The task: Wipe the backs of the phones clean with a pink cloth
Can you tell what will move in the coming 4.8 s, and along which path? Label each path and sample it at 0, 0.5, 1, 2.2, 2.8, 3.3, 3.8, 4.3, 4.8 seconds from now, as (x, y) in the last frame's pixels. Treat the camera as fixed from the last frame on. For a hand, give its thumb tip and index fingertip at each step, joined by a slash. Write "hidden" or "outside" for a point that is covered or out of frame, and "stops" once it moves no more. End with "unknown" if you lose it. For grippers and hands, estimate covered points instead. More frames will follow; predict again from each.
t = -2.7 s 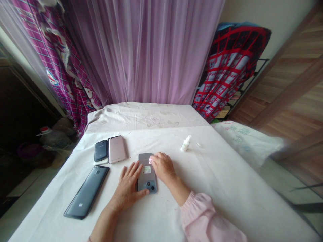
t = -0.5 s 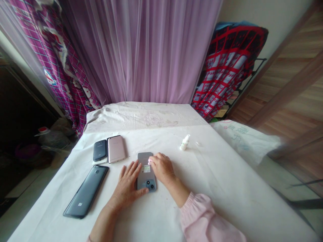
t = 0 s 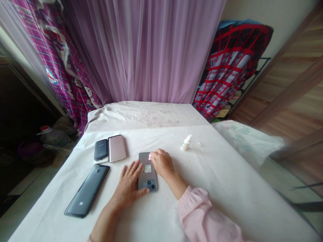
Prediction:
small pink cloth: (150, 157) (151, 160) (150, 159) (152, 163) (150, 154) (152, 158) (146, 161) (152, 162) (159, 165)
right hand: (151, 157)/(150, 156) (152, 160)/(151, 160) (151, 158)/(150, 159) (152, 162)/(151, 162) (151, 154)/(150, 155) (152, 158)/(152, 159) (146, 161)/(146, 162) (152, 162)/(151, 162) (159, 165)/(158, 166)

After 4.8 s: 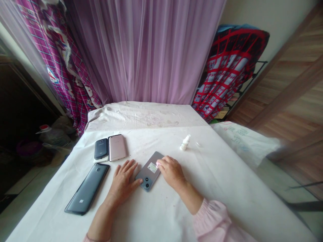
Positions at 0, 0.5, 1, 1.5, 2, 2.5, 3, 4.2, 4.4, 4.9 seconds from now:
gray smartphone with white sticker: (150, 170) (152, 169) (145, 165) (147, 163) (150, 170) stops
small pink cloth: (158, 164) (159, 164) (164, 161) (168, 162) (170, 159) (172, 160) (173, 160) (165, 174) (163, 170) (164, 170)
left hand: (140, 178)/(138, 164) (150, 184)/(144, 164) (131, 174)/(130, 162) (146, 169)/(141, 157) (145, 177)/(144, 164) (157, 193)/(158, 178) (158, 194)/(159, 180) (156, 194)/(158, 181) stops
right hand: (158, 164)/(157, 165) (160, 165)/(157, 165) (165, 160)/(162, 159) (170, 160)/(166, 158) (173, 156)/(170, 158) (174, 156)/(171, 158) (175, 158)/(170, 157) (166, 174)/(161, 174) (165, 170)/(161, 170) (165, 171)/(162, 171)

